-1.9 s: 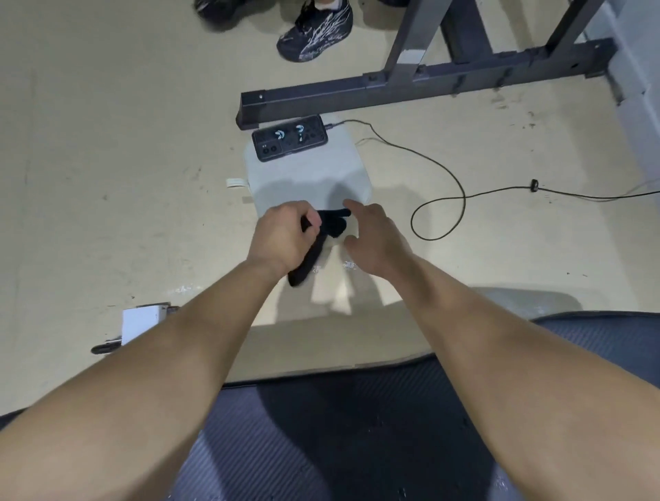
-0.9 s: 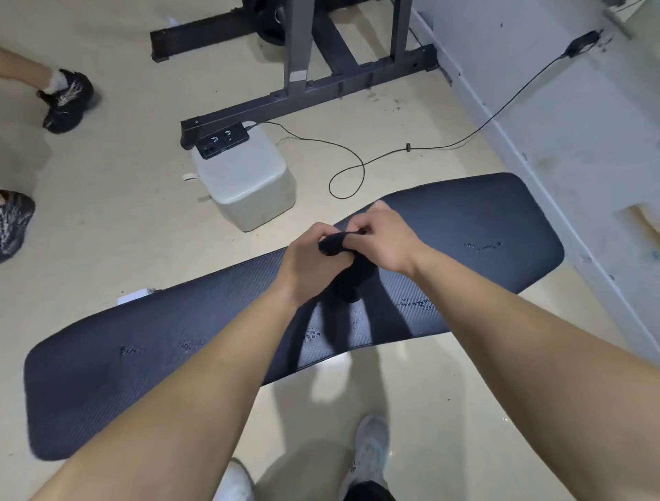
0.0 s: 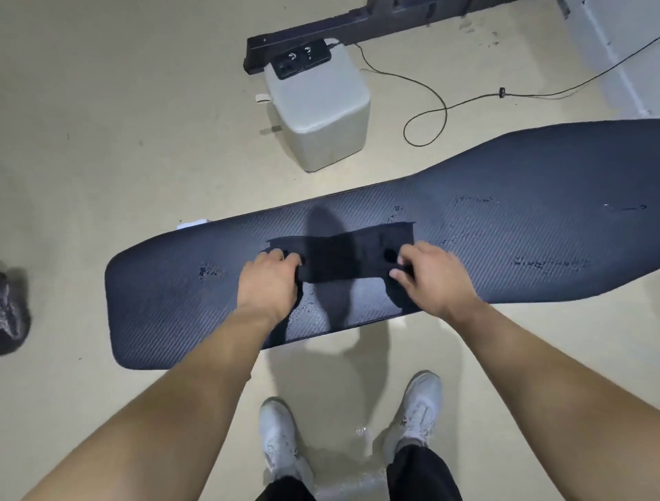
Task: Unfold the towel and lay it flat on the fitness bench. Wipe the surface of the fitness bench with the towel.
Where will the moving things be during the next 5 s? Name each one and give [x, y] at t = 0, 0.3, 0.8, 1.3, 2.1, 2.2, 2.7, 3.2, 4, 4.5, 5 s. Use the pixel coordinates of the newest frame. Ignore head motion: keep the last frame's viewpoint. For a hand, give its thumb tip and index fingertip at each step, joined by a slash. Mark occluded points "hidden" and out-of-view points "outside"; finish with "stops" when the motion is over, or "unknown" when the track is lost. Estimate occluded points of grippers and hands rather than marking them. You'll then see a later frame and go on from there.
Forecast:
black towel: [342, 254] [343, 268] [381, 209] [398, 266] [188, 264] [182, 256] [168, 334] [168, 290] [225, 334] [212, 272] [393, 222]
left hand: [293, 282]/[294, 264] [318, 279]/[309, 266] [376, 212]/[356, 183] [393, 279]/[381, 244] [185, 279]/[170, 254] [173, 263]/[160, 239] [161, 354]/[141, 330] [146, 302]/[126, 277] [222, 350]/[210, 318] [200, 279]/[174, 256] [389, 224]/[370, 196]
right hand: [393, 271]/[404, 269] [371, 281]/[372, 254] [390, 218]/[395, 186] [405, 275]/[416, 243] [193, 272]/[189, 239] [183, 258]/[181, 227] [165, 343]/[157, 308] [159, 299]/[154, 265] [240, 345]/[244, 307] [216, 276]/[213, 243] [406, 228]/[408, 194]

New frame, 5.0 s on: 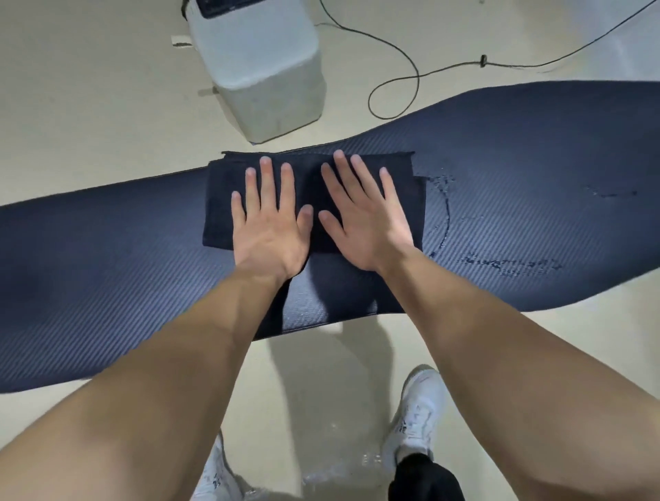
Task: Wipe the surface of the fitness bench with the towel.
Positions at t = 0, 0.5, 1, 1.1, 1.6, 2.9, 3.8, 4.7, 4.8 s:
black towel: [315, 201] [455, 208] [407, 279] [423, 272] [570, 209] [531, 226] [495, 112] [627, 179] [600, 194]
left hand: [303, 204]/[280, 166] [446, 215]/[436, 173] [395, 295]/[402, 252] [409, 285]/[418, 241] [566, 213]/[577, 174] [524, 231]/[538, 197] [488, 114]/[485, 78] [619, 182]/[634, 146] [592, 196]/[609, 161]
right hand: [327, 210]/[333, 165] [467, 218]/[486, 178] [408, 294]/[435, 259] [429, 289]/[460, 256] [571, 230]/[604, 206] [533, 240]/[562, 217] [504, 115]/[521, 77] [632, 190]/outside [604, 207]/[639, 184]

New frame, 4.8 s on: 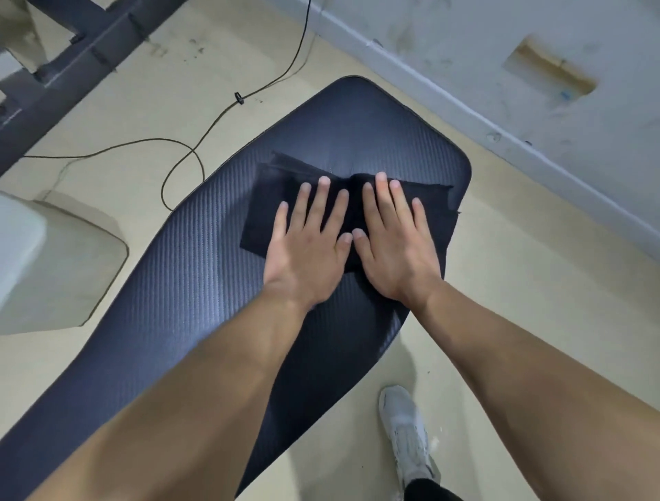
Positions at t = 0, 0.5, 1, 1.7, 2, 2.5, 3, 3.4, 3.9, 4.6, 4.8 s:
black towel: [351, 219] [285, 364] [335, 330] [426, 146] [425, 151] [378, 269] [390, 232] [417, 147] [412, 111] [280, 129] [279, 134]
left hand: [343, 230]/[335, 189] [280, 379]/[283, 329] [340, 346]/[353, 302] [449, 146]/[455, 119] [449, 156]/[452, 122] [393, 290]/[401, 247] [409, 250]/[418, 210] [442, 169]/[447, 134] [411, 107]/[394, 115] [259, 133]/[253, 154] [262, 124]/[254, 152]
right hand: [361, 228]/[375, 186] [302, 375]/[323, 328] [357, 348]/[401, 318] [461, 148]/[465, 147] [465, 165]/[459, 157] [409, 289]/[427, 267] [424, 248]/[431, 240] [456, 169]/[458, 164] [429, 105]/[418, 125] [263, 119]/[282, 133] [264, 118]/[279, 135]

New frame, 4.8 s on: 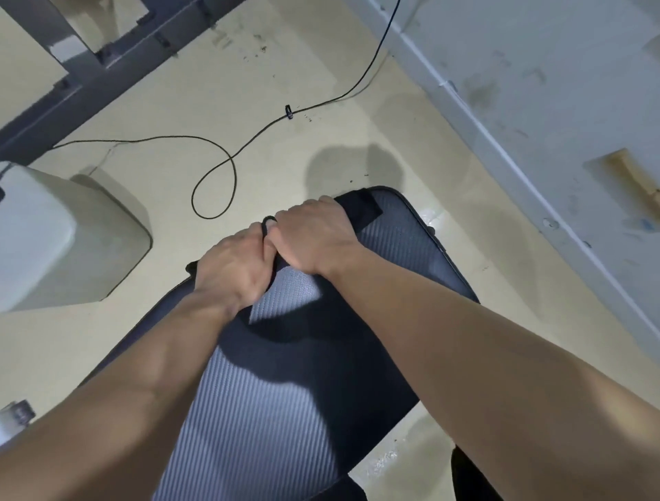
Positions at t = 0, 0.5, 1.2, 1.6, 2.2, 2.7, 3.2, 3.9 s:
black towel: [289, 236] [387, 206] [464, 278] [449, 255] [314, 217] [194, 286] [143, 332] [417, 327]
left hand: [271, 229]/[260, 246] [382, 187]/[363, 190] [473, 286]/[445, 287] [446, 250]/[422, 246] [297, 217]/[281, 236] [172, 287]/[169, 296] [131, 355]/[113, 331] [450, 363]/[402, 342]
right hand: [276, 219]/[290, 235] [404, 201]/[401, 207] [486, 307]/[471, 319] [462, 256]/[446, 274] [303, 207]/[320, 220] [187, 266]/[212, 271] [148, 338]/[144, 312] [451, 338]/[417, 299]

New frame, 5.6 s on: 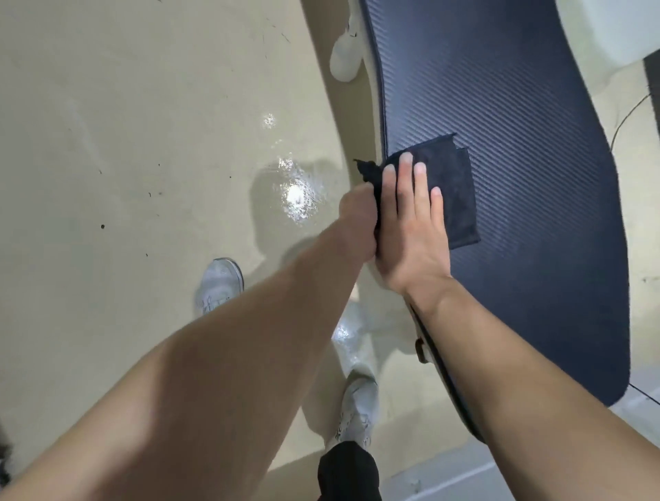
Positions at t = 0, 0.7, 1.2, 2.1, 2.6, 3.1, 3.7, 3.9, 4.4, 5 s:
black towel: [425, 196] [450, 318] [421, 225] outside [408, 42] outside outside outside outside outside
left hand: [378, 194]/[396, 199] [414, 328]/[424, 330] [377, 231]/[393, 230] outside [362, 97]/[373, 91] [339, 6]/[351, 2] outside outside outside outside
right hand: [393, 236]/[398, 170] [431, 344]/[447, 299] [400, 248]/[407, 192] outside [391, 75]/outside outside outside outside outside outside

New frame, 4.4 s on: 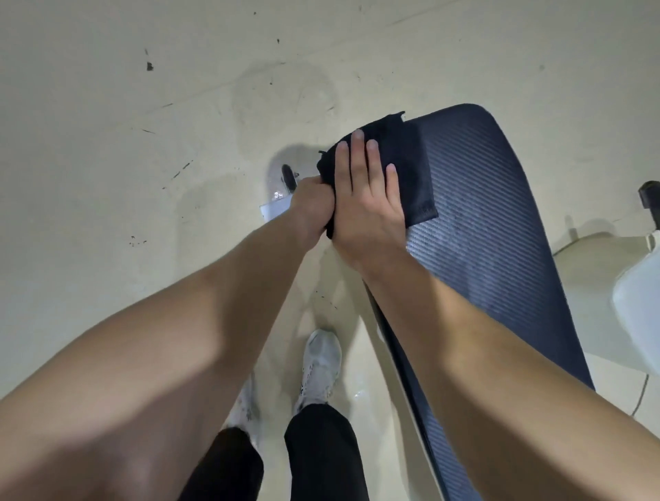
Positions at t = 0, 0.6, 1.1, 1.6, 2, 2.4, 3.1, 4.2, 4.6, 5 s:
black towel: [376, 174] [396, 235] [391, 157] [456, 126] [432, 135] [462, 138] [520, 227] [537, 294] [539, 286] [526, 247]
left hand: [336, 188]/[352, 191] [331, 248]/[337, 246] [329, 162]/[337, 166] [441, 109]/[449, 111] [369, 134]/[380, 144] [432, 117]/[433, 121] [516, 213]/[501, 216] [528, 274]/[517, 270] [533, 260]/[527, 253] [525, 222]/[521, 215]
right hand: [341, 207]/[349, 146] [369, 253]/[382, 203] [356, 171]/[378, 126] [457, 96]/[462, 122] [402, 105]/[411, 131] [463, 101]/[452, 117] [550, 205]/[513, 227] [575, 280]/[538, 290] [561, 268]/[553, 292] [558, 228]/[531, 252]

